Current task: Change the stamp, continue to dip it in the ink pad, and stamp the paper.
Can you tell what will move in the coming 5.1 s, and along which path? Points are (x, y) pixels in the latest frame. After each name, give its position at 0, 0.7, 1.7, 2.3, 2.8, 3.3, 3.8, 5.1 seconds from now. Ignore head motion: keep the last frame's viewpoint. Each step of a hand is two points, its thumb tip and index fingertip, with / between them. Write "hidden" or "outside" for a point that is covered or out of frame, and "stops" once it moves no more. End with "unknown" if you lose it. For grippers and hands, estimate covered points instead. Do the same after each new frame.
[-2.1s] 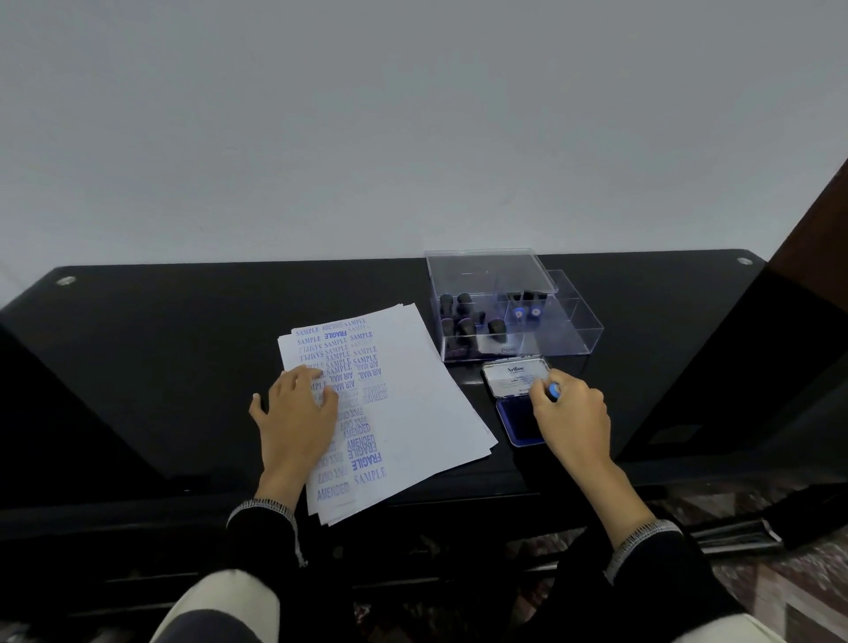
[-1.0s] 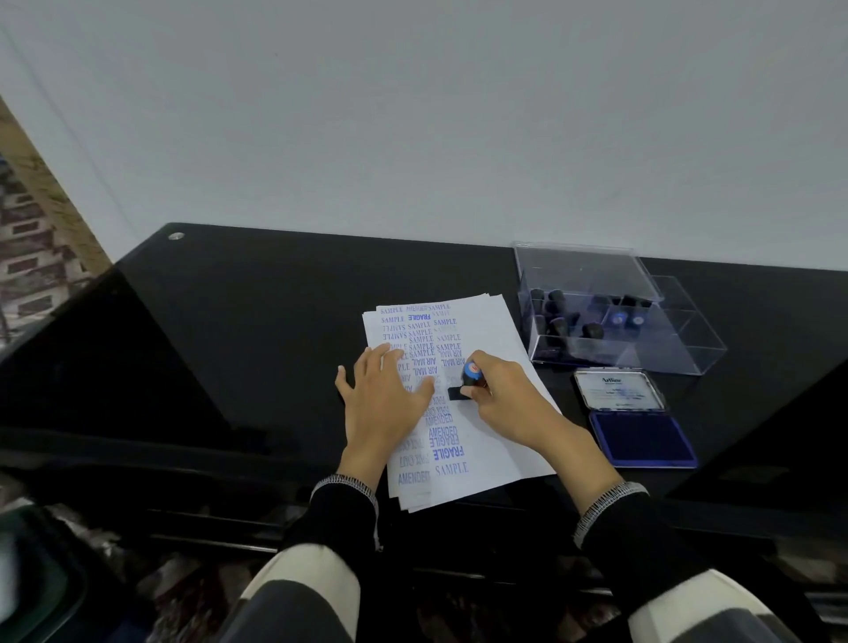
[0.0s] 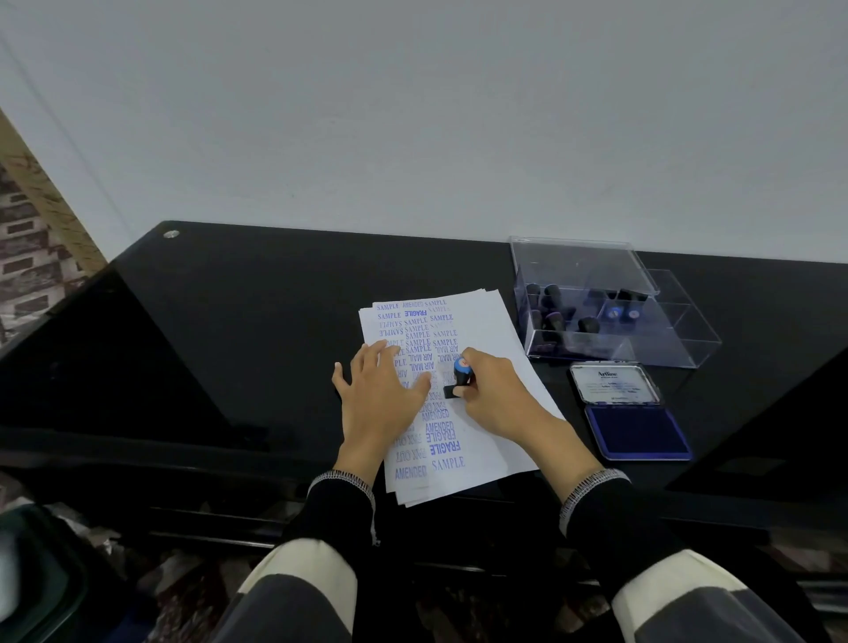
black stamp with light blue top: (461, 378) (508, 346) (617, 353) (695, 407) (664, 394) (642, 389) (646, 394) (648, 394)
left hand: (425, 369)/(394, 343) (426, 368)/(395, 344) (426, 367)/(426, 368) (632, 459)/(595, 384) (631, 454)/(597, 383) (609, 429)/(595, 380) (466, 352)/(468, 332) (413, 366)/(412, 345)
right hand: (463, 385)/(463, 379) (495, 352)/(500, 350) (595, 342)/(594, 344) (688, 417)/(688, 403) (669, 417)/(661, 397) (649, 431)/(643, 401) stops

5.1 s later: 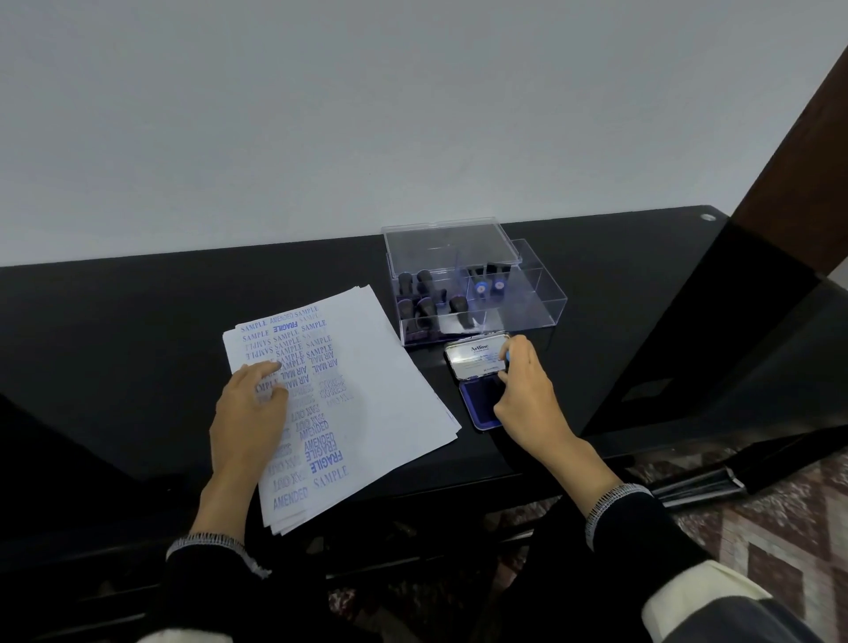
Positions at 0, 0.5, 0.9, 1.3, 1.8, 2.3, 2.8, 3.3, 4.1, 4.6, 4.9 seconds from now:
black stamp with light blue top: (507, 361) (484, 358) (354, 381) (340, 394) stops
left hand: (281, 383)/(280, 361) (297, 385)/(291, 365) (306, 386)/(294, 361) (308, 387)/(292, 360) (308, 388)/(293, 360) (264, 386)/(263, 363) (257, 389)/(250, 368) (264, 384)/(250, 367) stops
right hand: (517, 398)/(502, 370) (475, 368)/(479, 345) (363, 390)/(347, 365) (356, 405)/(329, 374) (352, 409)/(330, 389) (352, 417)/(332, 396) (347, 419)/(330, 396) (348, 420)/(332, 397) (344, 419)/(331, 395) (341, 423)/(330, 394) (343, 413)/(332, 393)

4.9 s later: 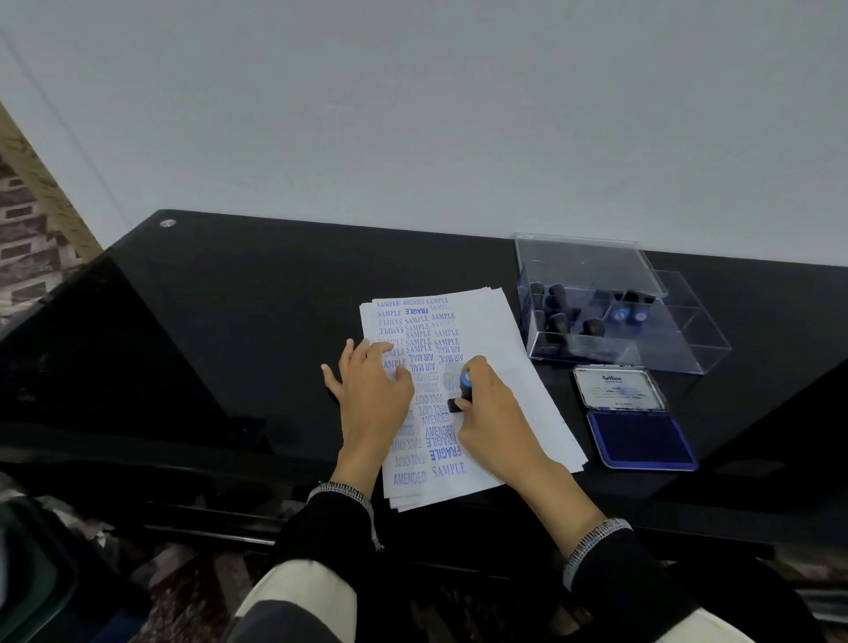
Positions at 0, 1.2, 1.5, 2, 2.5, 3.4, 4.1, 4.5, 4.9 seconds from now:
black stamp with light blue top: (464, 391) (534, 384) (525, 374) (685, 349) (687, 297) (597, 276) (582, 289) (586, 279) (586, 283)
left hand: (397, 362)/(387, 342) (400, 365)/(400, 350) (403, 365)/(408, 353) (536, 356)/(537, 318) stops
right hand: (467, 410)/(466, 389) (536, 378)/(533, 374) (520, 382)/(523, 366) (677, 360)/(688, 339) (681, 306)/(696, 296) (597, 267)/(596, 261) (593, 293)/(593, 281) (604, 263)/(594, 264) (601, 268)/(591, 257)

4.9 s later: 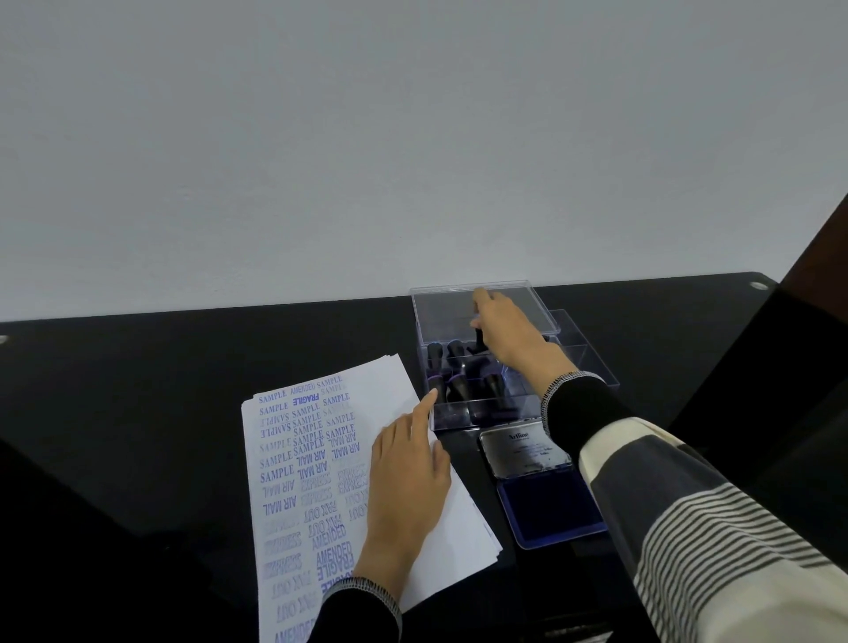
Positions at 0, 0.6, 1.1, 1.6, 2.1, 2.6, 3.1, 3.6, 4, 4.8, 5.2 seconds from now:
black stamp with dark blue top: hidden hidden hidden hidden hidden (514, 354) (537, 317) (604, 453) (566, 471) (544, 482) (542, 479)
left hand: (437, 434)/(426, 384) (437, 434)/(425, 384) (437, 433)/(425, 383) (436, 434)/(426, 384) (436, 435)/(426, 384) (436, 434)/(425, 383) (438, 434)/(427, 385) (430, 439)/(428, 437) (306, 476)/(319, 457) (290, 488)/(289, 466) (292, 491)/(290, 466)
right hand: (489, 321)/(478, 311) (490, 347)/(479, 318) (487, 338)/(481, 330) (490, 345)/(476, 345) (502, 335)/(474, 339) (504, 341)/(524, 345) (530, 325)/(535, 326) (574, 427)/(594, 454) (547, 460)/(567, 473) (545, 464)/(551, 472) (546, 463)/(550, 471)

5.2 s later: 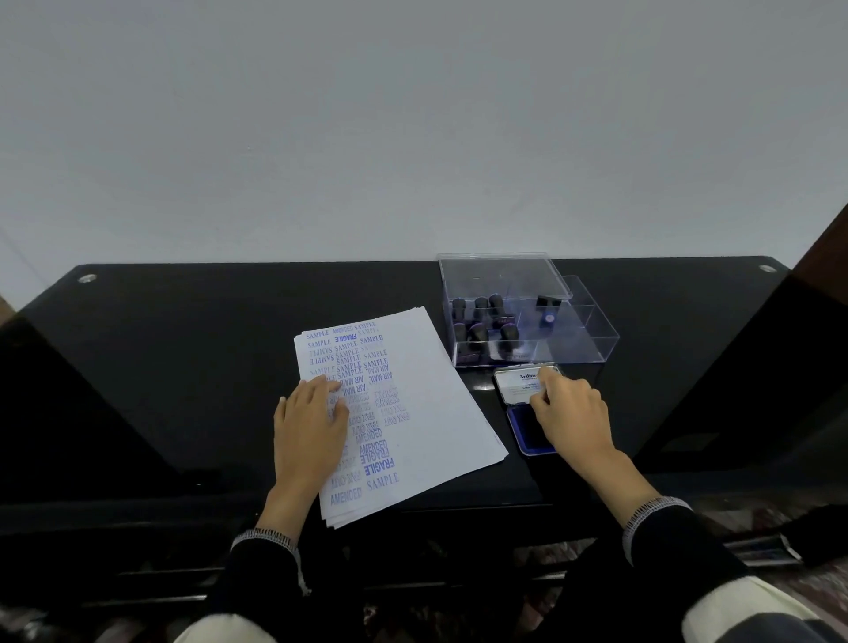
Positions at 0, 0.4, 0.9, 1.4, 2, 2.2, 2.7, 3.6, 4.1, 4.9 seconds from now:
black stamp with dark blue top: (545, 396) (544, 397) (543, 397) (540, 397) (544, 403) (508, 406) (416, 397) (400, 416) (398, 410) (459, 376)
left hand: (339, 400)/(337, 383) (339, 399)/(338, 384) (340, 400)/(338, 384) (340, 401)/(338, 384) (340, 398)/(340, 384) (349, 399)/(352, 382) (367, 402)/(356, 372) (364, 404)/(354, 375) stops
right hand: (549, 392)/(552, 396) (550, 391)/(551, 396) (550, 391)/(551, 395) (549, 391)/(548, 393) (543, 393)/(548, 392) (500, 411)/(507, 403) (419, 403)/(414, 398) (405, 421)/(399, 413) (403, 414)/(396, 404) (450, 373)/(452, 369)

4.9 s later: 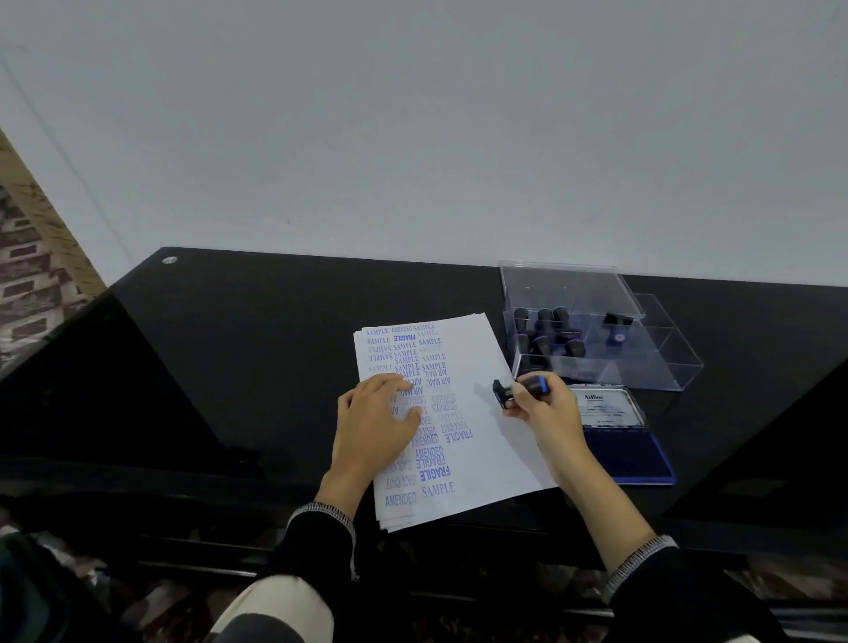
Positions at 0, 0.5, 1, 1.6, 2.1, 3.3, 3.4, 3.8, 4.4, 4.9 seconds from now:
black stamp with dark blue top: (522, 390) (532, 401) (602, 396) (665, 440) (633, 445) (637, 441) (640, 441) (641, 442) (646, 450) (548, 419)
left hand: (417, 402)/(412, 380) (416, 403)/(411, 381) (421, 408)/(434, 395) (599, 475)/(582, 419) (599, 474)/(582, 418) (398, 395)/(394, 369) (391, 396)/(386, 367) (400, 406)/(383, 373) (410, 419)/(412, 399) (425, 429)/(416, 402)
right hand: (513, 387)/(516, 383) (527, 396)/(529, 391) (596, 388)/(604, 380) (653, 441)/(651, 415) (637, 467)/(631, 423) (639, 461)/(632, 430) (644, 458)/(636, 431) (644, 460)/(634, 434) (633, 451)/(638, 423) (549, 416)/(552, 393)

